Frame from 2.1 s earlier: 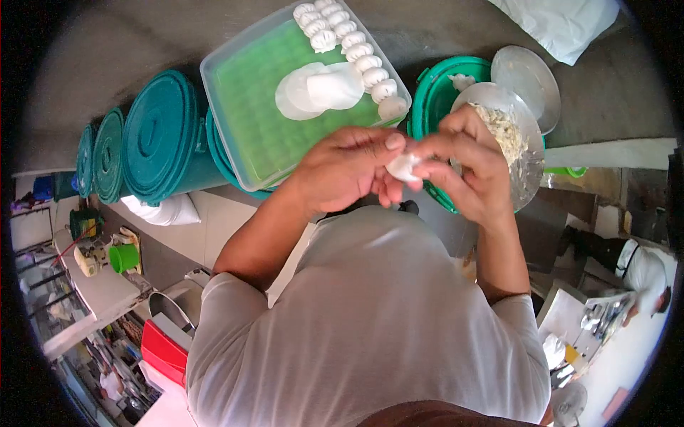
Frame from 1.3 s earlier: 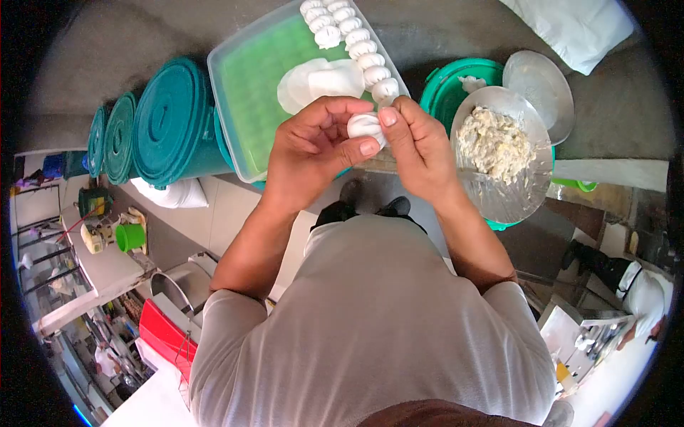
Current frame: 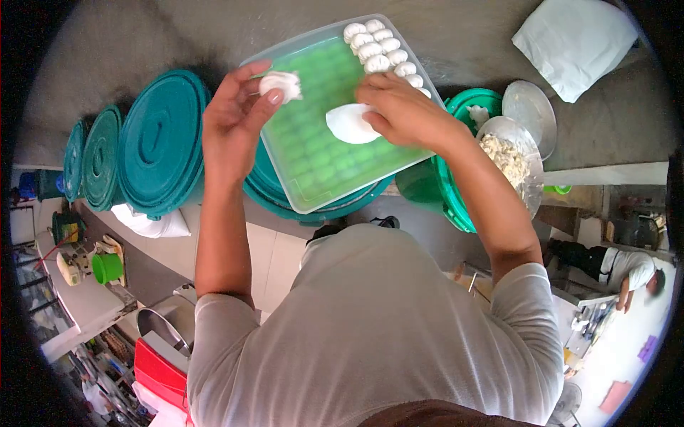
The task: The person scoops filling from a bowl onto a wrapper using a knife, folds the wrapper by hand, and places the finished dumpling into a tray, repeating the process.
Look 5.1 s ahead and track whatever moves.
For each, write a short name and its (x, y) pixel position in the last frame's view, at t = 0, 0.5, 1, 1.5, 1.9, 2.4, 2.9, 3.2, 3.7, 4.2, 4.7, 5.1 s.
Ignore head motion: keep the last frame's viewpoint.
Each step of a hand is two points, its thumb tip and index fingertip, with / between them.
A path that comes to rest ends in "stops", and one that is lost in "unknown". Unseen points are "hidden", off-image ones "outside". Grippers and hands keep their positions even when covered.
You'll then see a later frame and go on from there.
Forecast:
white pleated dumpling: (280, 86) (384, 77) stops
stack of round white wrappers: (354, 123) (492, 144) (487, 162) (383, 101) (375, 112) (349, 136) stops
single white dumpling wrapper: hidden hidden hidden hidden hidden (432, 129) (522, 207) (519, 240) (515, 252) (512, 242) stops
metal knife: (487, 194) (487, 194) hidden hidden hidden hidden hidden (498, 198) (496, 202) (511, 231) (501, 203) (508, 232)
left hand: (281, 91)/(272, 66) (385, 78)/(385, 62) (389, 80)/(390, 49) (399, 99)/(401, 85) (386, 113)/(391, 103) (395, 113)/(386, 80) (528, 201)/(529, 188) (481, 202)/(486, 194) (486, 194)/(490, 191) (495, 228)/(502, 226) (490, 196)/(496, 195) (489, 228)/(495, 227)
right hand: (367, 107)/(361, 96) (512, 137)/(508, 128) (504, 146)/(502, 139) (427, 93)/(435, 90) (401, 109)/(407, 104) (449, 112)/(438, 102) (541, 208)/(518, 176) (538, 242)/(527, 228) (532, 252)/(523, 243) (529, 241)/(520, 232) stops

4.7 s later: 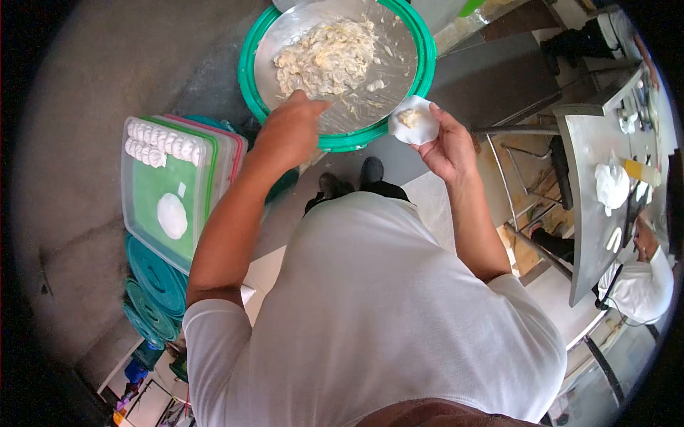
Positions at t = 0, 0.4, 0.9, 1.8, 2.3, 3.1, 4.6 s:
single white dumpling wrapper: (414, 121) (411, 117) (419, 124) (410, 123) (410, 120) (411, 117) (253, 158)
metal knife: (340, 101) (373, 124) (370, 129) (359, 123) (374, 126) (374, 128) hidden
left hand: (307, 117)/(324, 101) (327, 153)/(344, 139) (317, 151)/(342, 137) (314, 148)/(329, 136) (330, 152)/(349, 135) (323, 155)/(344, 136) (281, 179)/(263, 129)
right hand: (436, 102)/(415, 101) (437, 98)/(414, 95) (444, 106)/(420, 103) (432, 104)/(409, 103) (434, 99)/(410, 97) (440, 100)/(414, 95) (286, 179)/(278, 105)

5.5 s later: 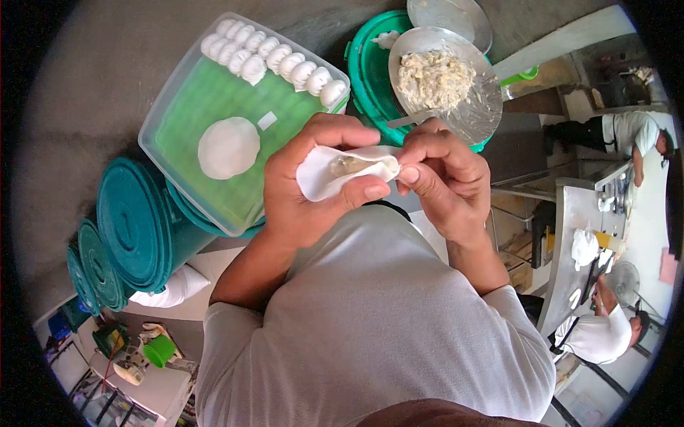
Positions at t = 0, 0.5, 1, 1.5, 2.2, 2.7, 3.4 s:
single white dumpling wrapper: (344, 171) (318, 200) (297, 194) (355, 181) (475, 150) (443, 146) (378, 151)
left hand: (383, 183)/(370, 133) (347, 224)/(334, 174) (318, 215)/(306, 169) (366, 207)/(354, 163) (476, 155)/(473, 129) (437, 148)/(433, 126) (362, 133)/(358, 114)
right hand: (401, 179)/(401, 145) (358, 200)/(359, 179) (340, 200)/(332, 181) (375, 187)/(380, 169) (481, 148)/(488, 133) (454, 144)/(458, 130) (380, 143)/(378, 124)

